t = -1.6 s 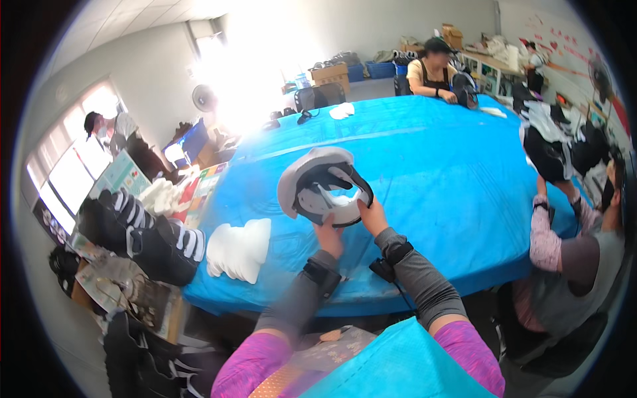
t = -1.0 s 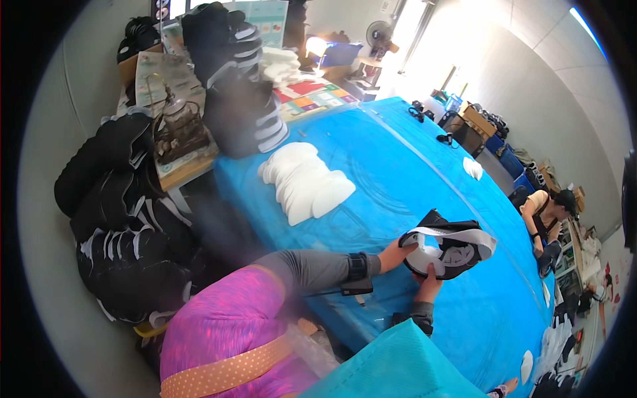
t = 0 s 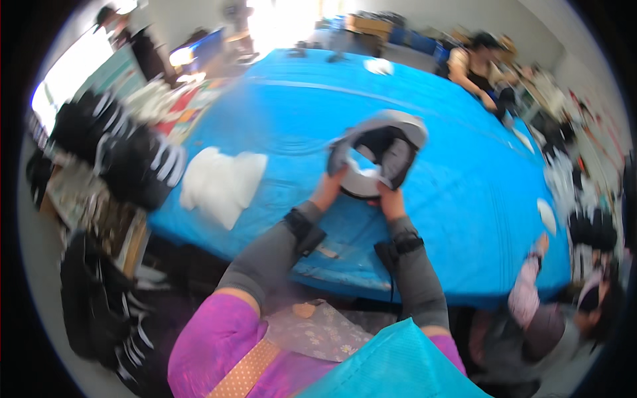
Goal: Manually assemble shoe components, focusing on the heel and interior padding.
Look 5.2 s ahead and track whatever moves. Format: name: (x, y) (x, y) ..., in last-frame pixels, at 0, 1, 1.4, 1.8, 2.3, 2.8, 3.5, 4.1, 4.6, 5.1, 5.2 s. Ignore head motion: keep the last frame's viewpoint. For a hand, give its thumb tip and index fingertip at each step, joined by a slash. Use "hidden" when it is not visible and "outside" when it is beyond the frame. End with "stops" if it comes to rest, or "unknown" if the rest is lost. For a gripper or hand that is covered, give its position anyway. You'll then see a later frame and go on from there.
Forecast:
black shoe upper with grey lining: (376, 155) (367, 151) stops

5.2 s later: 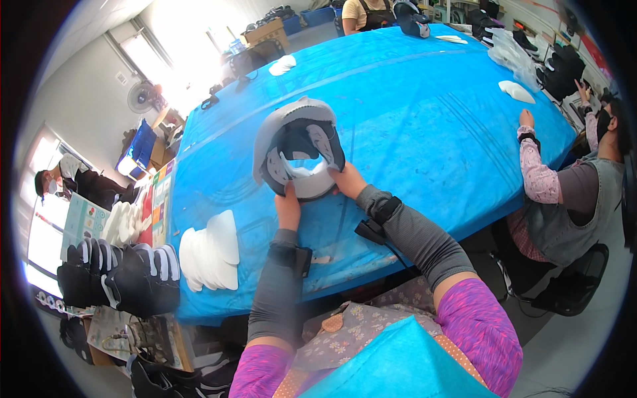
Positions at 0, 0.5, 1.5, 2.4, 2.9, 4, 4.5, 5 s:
black shoe upper with grey lining: (300, 149) (291, 149) (304, 154) (310, 161) (238, 160) (246, 154) (253, 151) (311, 141)
black shoe upper with grey lining: hidden hidden hidden (294, 111) (294, 111) (447, 92) (487, 108) (485, 110)
left hand: (292, 180)/(295, 182) (296, 182)/(301, 181) (304, 181)/(306, 181) (304, 182)/(310, 186) (274, 181)/(279, 181) (279, 178)/(283, 177) (279, 180)/(285, 180) (304, 178)/(307, 175)
right hand: (330, 169)/(329, 159) (324, 165)/(325, 159) (323, 170)/(321, 172) (321, 177)/(319, 178) (355, 127)/(339, 146) (458, 118)/(453, 114) (497, 139)/(476, 120) (321, 168)/(323, 165)

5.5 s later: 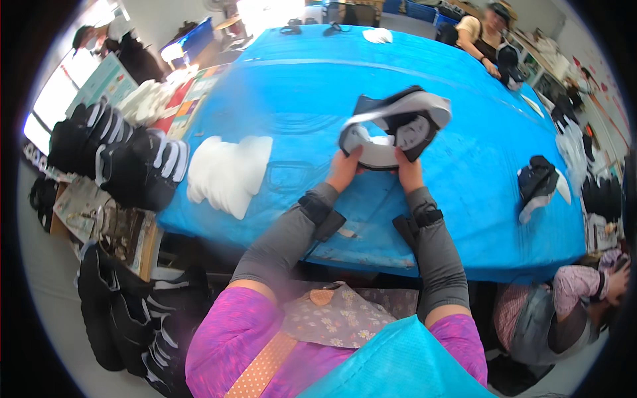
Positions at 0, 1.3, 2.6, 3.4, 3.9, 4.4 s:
black shoe upper with grey lining: (393, 127) (389, 115) (382, 120) (382, 127) stops

